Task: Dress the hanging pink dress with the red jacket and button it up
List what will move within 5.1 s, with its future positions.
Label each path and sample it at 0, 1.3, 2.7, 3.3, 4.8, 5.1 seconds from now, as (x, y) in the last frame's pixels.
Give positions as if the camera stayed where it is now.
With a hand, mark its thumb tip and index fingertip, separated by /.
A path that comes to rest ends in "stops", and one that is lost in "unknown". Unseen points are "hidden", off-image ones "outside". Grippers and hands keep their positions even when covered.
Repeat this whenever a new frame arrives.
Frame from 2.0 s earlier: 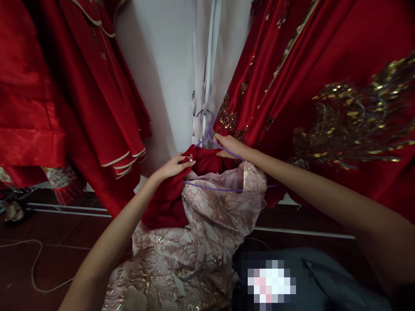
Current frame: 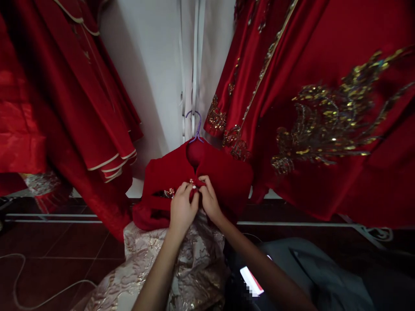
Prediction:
red jacket with jeweled buttons: (202, 173) (197, 172) (197, 175) (196, 177) (197, 181) (198, 181)
left hand: (196, 194)/(199, 192) (194, 188)/(194, 189) (168, 201)/(172, 195) (205, 215)/(204, 197) (178, 195)/(175, 189) (179, 195)/(175, 189)
right hand: (201, 189)/(199, 185) (197, 185)/(195, 176) (215, 219)/(214, 195) (234, 197)/(233, 193) (182, 195)/(180, 191) (183, 196)/(181, 192)

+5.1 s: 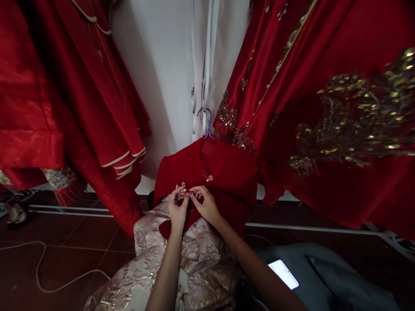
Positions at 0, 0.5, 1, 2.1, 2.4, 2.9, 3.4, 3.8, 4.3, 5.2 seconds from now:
left hand: (188, 194)/(184, 188) (186, 195)/(184, 189) (186, 195)/(185, 190) (190, 227)/(193, 217) (194, 220)/(198, 215) (192, 214)/(192, 210) stops
right hand: (192, 195)/(191, 191) (191, 191)/(189, 187) (192, 191)/(189, 186) (209, 228)/(209, 220) (215, 214)/(217, 211) (196, 206)/(196, 203) (200, 206)/(200, 204) (197, 209)/(197, 206) (198, 210)/(197, 207) (201, 211)/(203, 208)

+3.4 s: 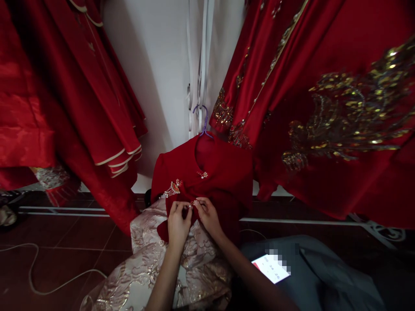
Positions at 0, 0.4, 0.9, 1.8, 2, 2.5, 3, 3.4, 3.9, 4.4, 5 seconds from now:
left hand: (191, 209)/(191, 206) (189, 209)/(188, 206) (190, 211)/(190, 208) (192, 210)/(189, 208) (190, 212)/(190, 208) (192, 209)/(191, 209) (180, 188)/(180, 186) (183, 190)/(181, 188) (183, 186)/(185, 185) (205, 179)/(206, 175) (208, 173)/(207, 173)
right hand: (197, 203)/(197, 200) (194, 206)/(194, 203) (195, 207)/(194, 204) (198, 207)/(200, 205) (198, 208)/(200, 204) (196, 207)/(196, 205) (206, 211)/(204, 210) stops

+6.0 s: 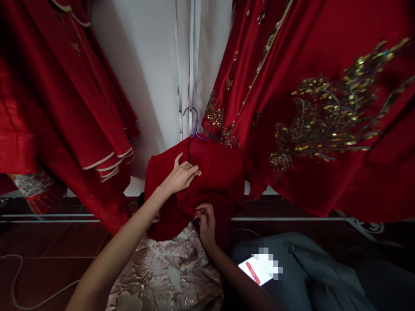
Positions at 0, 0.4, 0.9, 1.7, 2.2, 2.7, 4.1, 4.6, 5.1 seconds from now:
red jacket with jeweled buttons: (197, 186) (190, 194) (190, 159) (149, 210) stops
pink brocade dress: (180, 257) (180, 257) (180, 257) (187, 235) (186, 235) (185, 239) stops
left hand: (196, 174)/(196, 176) (176, 163)/(180, 155) (151, 159)/(150, 158) (161, 158)/(163, 160) (157, 179)/(154, 187) (194, 186)/(194, 186) (155, 173)/(155, 174) (155, 165)/(159, 165) (156, 185)/(154, 180)
right hand: (202, 212)/(199, 210) (193, 158)/(200, 151) (221, 160)/(232, 163) (231, 156)/(229, 157) (250, 170)/(249, 169) (249, 158)/(247, 156) (237, 147)/(237, 146) (235, 148)/(236, 148) (231, 152)/(232, 153)

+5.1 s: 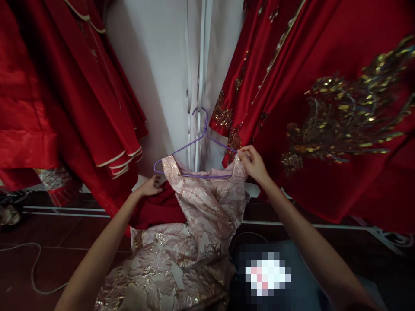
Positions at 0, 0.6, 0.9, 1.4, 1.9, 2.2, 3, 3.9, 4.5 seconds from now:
red jacket with jeweled buttons: (159, 206) (160, 198) (167, 192) (165, 185) (165, 183) (176, 176) (199, 163) (204, 160) (202, 163)
left hand: (163, 184)/(161, 179) (175, 141)/(175, 143) (189, 141)/(187, 144) (175, 148)/(181, 150) (175, 150)/(178, 153) (180, 151)/(176, 157) (188, 168)/(185, 164) stops
right hand: (239, 153)/(240, 154) (237, 161)/(242, 162) (237, 155)/(243, 163) (205, 168)/(202, 169) (205, 165)/(205, 158) (237, 143)/(232, 135) (224, 156)/(226, 158) (280, 152)/(276, 149) (226, 165)/(228, 164)

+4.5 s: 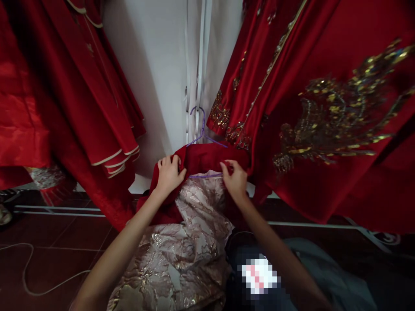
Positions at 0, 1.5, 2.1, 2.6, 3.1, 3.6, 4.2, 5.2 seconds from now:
red jacket with jeweled buttons: (199, 162) (200, 168) (199, 167) (199, 167) (199, 167) (198, 173) (200, 175) (200, 179)
left hand: (182, 168)/(179, 164) (193, 183)/(194, 181) (195, 181)/(193, 182) (195, 182)/(194, 182) (195, 187)/(201, 181) (159, 200)/(163, 195) (202, 212)/(204, 218) (178, 197)/(173, 190)
right hand: (223, 164)/(224, 163) (200, 180)/(199, 176) (201, 178)/(197, 170) (200, 180)/(198, 171) (199, 183)/(200, 167) (225, 197)/(227, 185) (245, 199)/(244, 197) (197, 192)/(191, 185)

